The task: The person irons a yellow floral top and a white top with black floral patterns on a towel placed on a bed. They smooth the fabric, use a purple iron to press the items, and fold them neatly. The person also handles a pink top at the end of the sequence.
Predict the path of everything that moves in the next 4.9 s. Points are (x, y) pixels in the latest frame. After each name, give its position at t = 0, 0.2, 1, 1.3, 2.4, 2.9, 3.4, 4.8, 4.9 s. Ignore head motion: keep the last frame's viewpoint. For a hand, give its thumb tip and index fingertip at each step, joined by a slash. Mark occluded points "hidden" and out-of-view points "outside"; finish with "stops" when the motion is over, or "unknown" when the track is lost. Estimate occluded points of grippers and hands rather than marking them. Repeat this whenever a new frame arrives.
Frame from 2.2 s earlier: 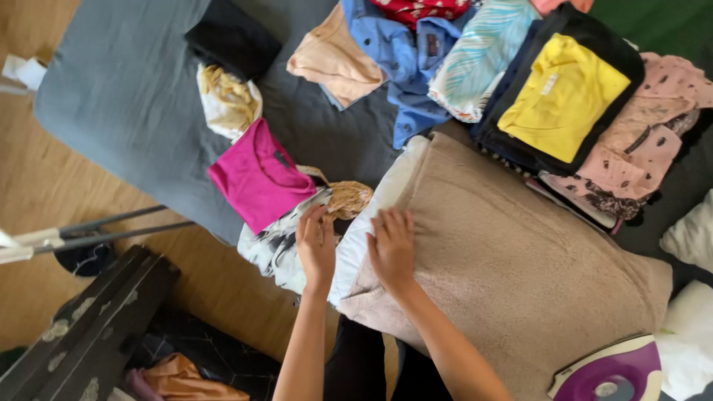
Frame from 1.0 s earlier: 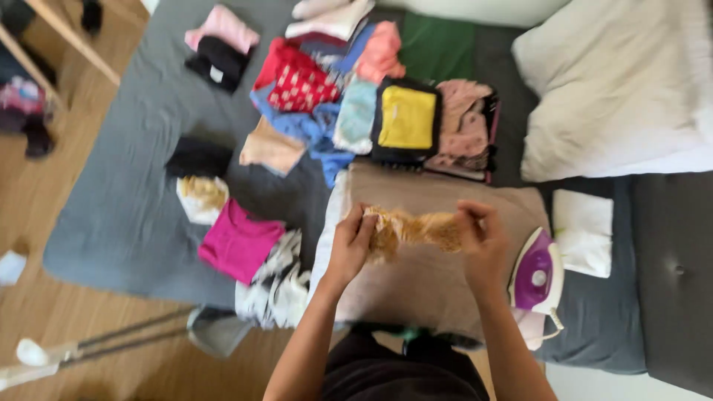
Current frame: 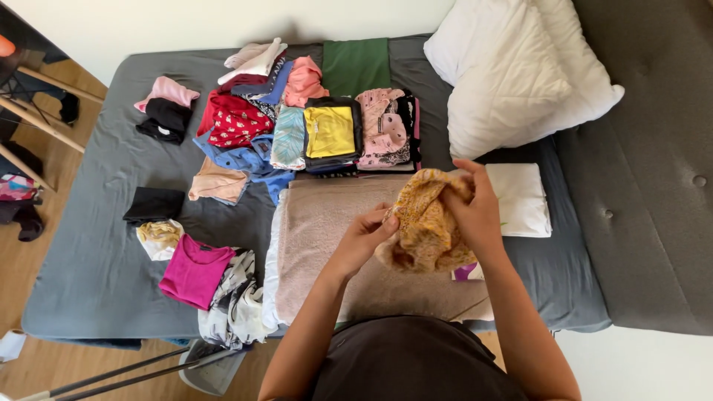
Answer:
yellow floral top: (426, 223) (404, 230) (383, 197) (378, 207) (388, 224) (377, 212) (371, 149) (377, 229) (377, 231)
left hand: (402, 219)/(411, 221) (389, 212)/(400, 217) (401, 218)/(392, 195) (394, 236)/(376, 203) (361, 200)/(358, 197) (313, 193)/(301, 183) (276, 135)/(279, 133) (330, 273)/(323, 275) (338, 271)/(326, 273)
right hand: (443, 192)/(455, 162) (439, 213)/(428, 191) (389, 236)/(391, 226) (410, 206)/(404, 208) (428, 222)/(446, 186) (445, 191)/(446, 166) (484, 132)/(491, 124) (428, 264)/(435, 268) (424, 262)/(432, 265)

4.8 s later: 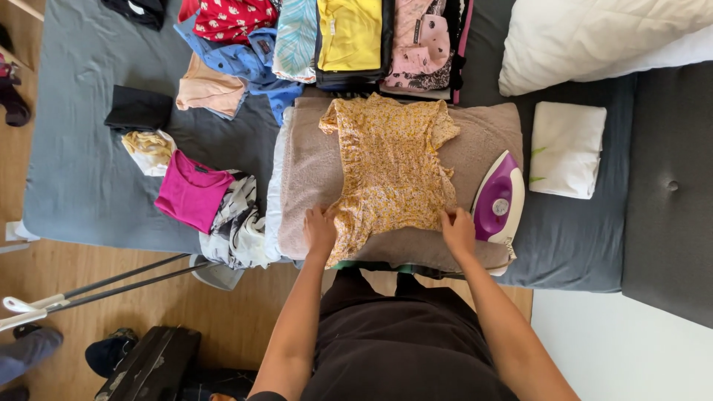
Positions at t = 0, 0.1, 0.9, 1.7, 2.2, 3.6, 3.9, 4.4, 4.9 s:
purple and white iron: (498, 200) (498, 200) (482, 204) (408, 224) (410, 185) (394, 214) (347, 229) (390, 219) (377, 223)
left hand: (333, 213)/(325, 213) (342, 211)/(329, 211) (340, 208)/(332, 212) (329, 208)/(328, 218) (359, 186)/(344, 192) (326, 218)/(323, 211) (322, 216)/(318, 212) stops
right hand: (444, 213)/(451, 216) (439, 211)/(447, 212) (477, 200)/(499, 186) (396, 229)/(407, 210) (397, 183)/(414, 171) (394, 223)/(386, 202) (345, 238)/(327, 234) (386, 235)/(371, 216) (372, 233)/(361, 216)

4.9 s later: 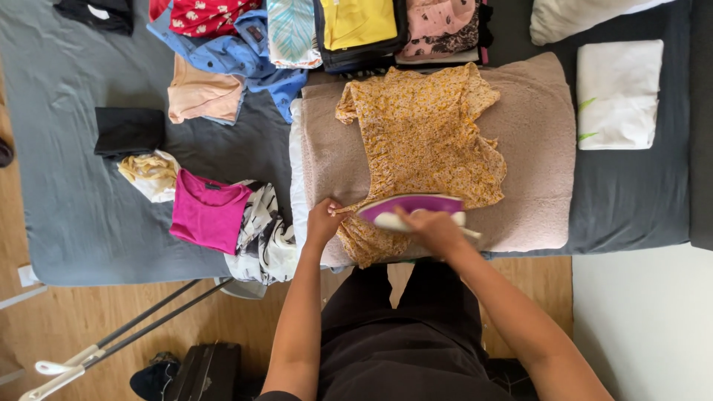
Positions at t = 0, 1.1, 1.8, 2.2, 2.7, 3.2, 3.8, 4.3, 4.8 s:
yellow floral top: (423, 145) (428, 155) (420, 146) (425, 198) (415, 195) (408, 202) (425, 191) (431, 199) (460, 207)
purple and white iron: (412, 213) (500, 172) (537, 168) (537, 168) (523, 168) (409, 156) (512, 168) (535, 170) (535, 170)
left hand: (349, 215)/(341, 209) (390, 191)/(379, 191) (381, 179)/(384, 192) (377, 243)/(363, 239) (355, 135)/(346, 142) (350, 143)/(346, 153) (352, 135)/(345, 140) (349, 132)/(330, 127) (349, 168)/(322, 152)
right hand: (409, 225)/(395, 209) (501, 164)/(520, 147) (476, 155)/(481, 156) (472, 241)/(485, 237) (524, 156)/(544, 148) (384, 155)/(392, 131) (510, 155)/(536, 147) (506, 154)/(516, 155) (562, 150)/(578, 142)

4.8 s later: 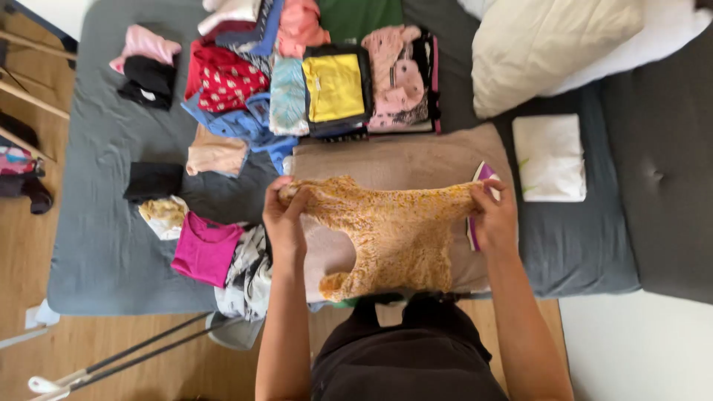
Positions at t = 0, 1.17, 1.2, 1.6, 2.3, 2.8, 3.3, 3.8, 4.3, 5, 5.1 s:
yellow floral top: (396, 228) (374, 176) (380, 181) (392, 221) (393, 219) (391, 215) (409, 219) (393, 259) (382, 206) stops
left hand: (306, 193)/(288, 181) (264, 257)/(229, 216) (274, 264)/(249, 225) (307, 317)/(311, 302) (359, 262)/(340, 253) (341, 249)/(345, 250) (325, 232)/(320, 218) (279, 275)/(265, 265) (330, 171)/(324, 166) (379, 289)/(357, 257) (369, 278)/(356, 257)
right hand: (475, 189)/(487, 183) (471, 210)/(471, 207) (465, 222)/(462, 221) (452, 289)/(447, 283) (431, 254)/(444, 258) (442, 244)/(447, 234) (492, 207)/(501, 199) (506, 234)/(533, 226) (431, 167)/(446, 159) (417, 258)/(414, 246) (425, 259)/(423, 253)

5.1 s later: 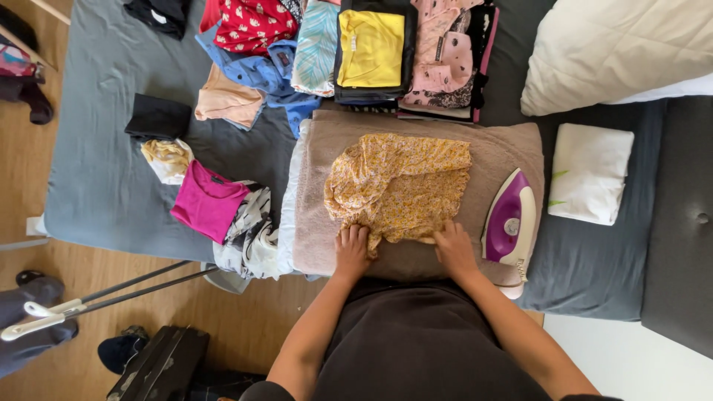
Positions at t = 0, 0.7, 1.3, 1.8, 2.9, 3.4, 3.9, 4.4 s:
yellow floral top: (401, 186) (410, 199) (408, 187) (403, 183) (412, 189) (392, 181) (392, 180) (393, 117)
left hand: (377, 254)/(367, 231) (360, 244)/(369, 229) (352, 192)/(338, 188) (430, 226)/(417, 196) (454, 230)/(454, 215) (367, 202)/(350, 189) (375, 201)/(346, 191) (367, 122)/(342, 124)
right hand: (439, 244)/(438, 239) (463, 241)/(464, 235) (459, 204)/(466, 206) (465, 172)/(476, 165) (447, 178)/(458, 169) (407, 176)/(422, 160) (407, 206)/(416, 198) (414, 118)/(420, 114)

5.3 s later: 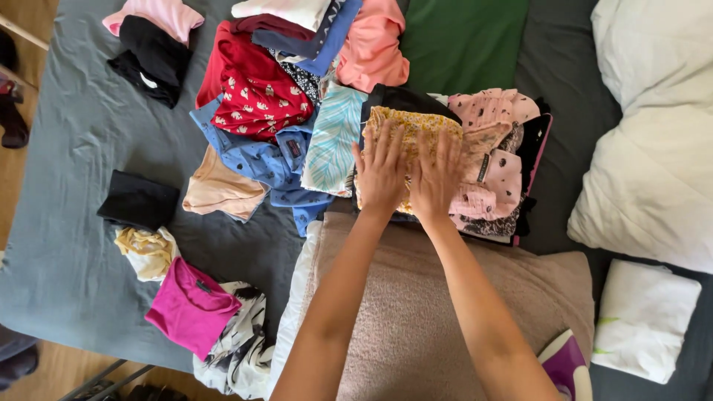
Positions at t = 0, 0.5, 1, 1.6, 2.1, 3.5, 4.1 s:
yellow floral top: (412, 145) (403, 157) (412, 146) (417, 121) stops
white top with black floral pattern: (236, 348) (236, 348) (236, 348) (236, 348) (237, 335) outside outside
left hand: (405, 152)/(403, 126) (402, 160)/(396, 133) (405, 148)/(397, 120) (274, 303)/(263, 293) (264, 369)/(226, 344) outside outside
right hand: (416, 156)/(421, 130) (402, 161)/(407, 136) (407, 192)/(416, 164) (292, 300)/(285, 289) (269, 338)/(269, 332) outside outside

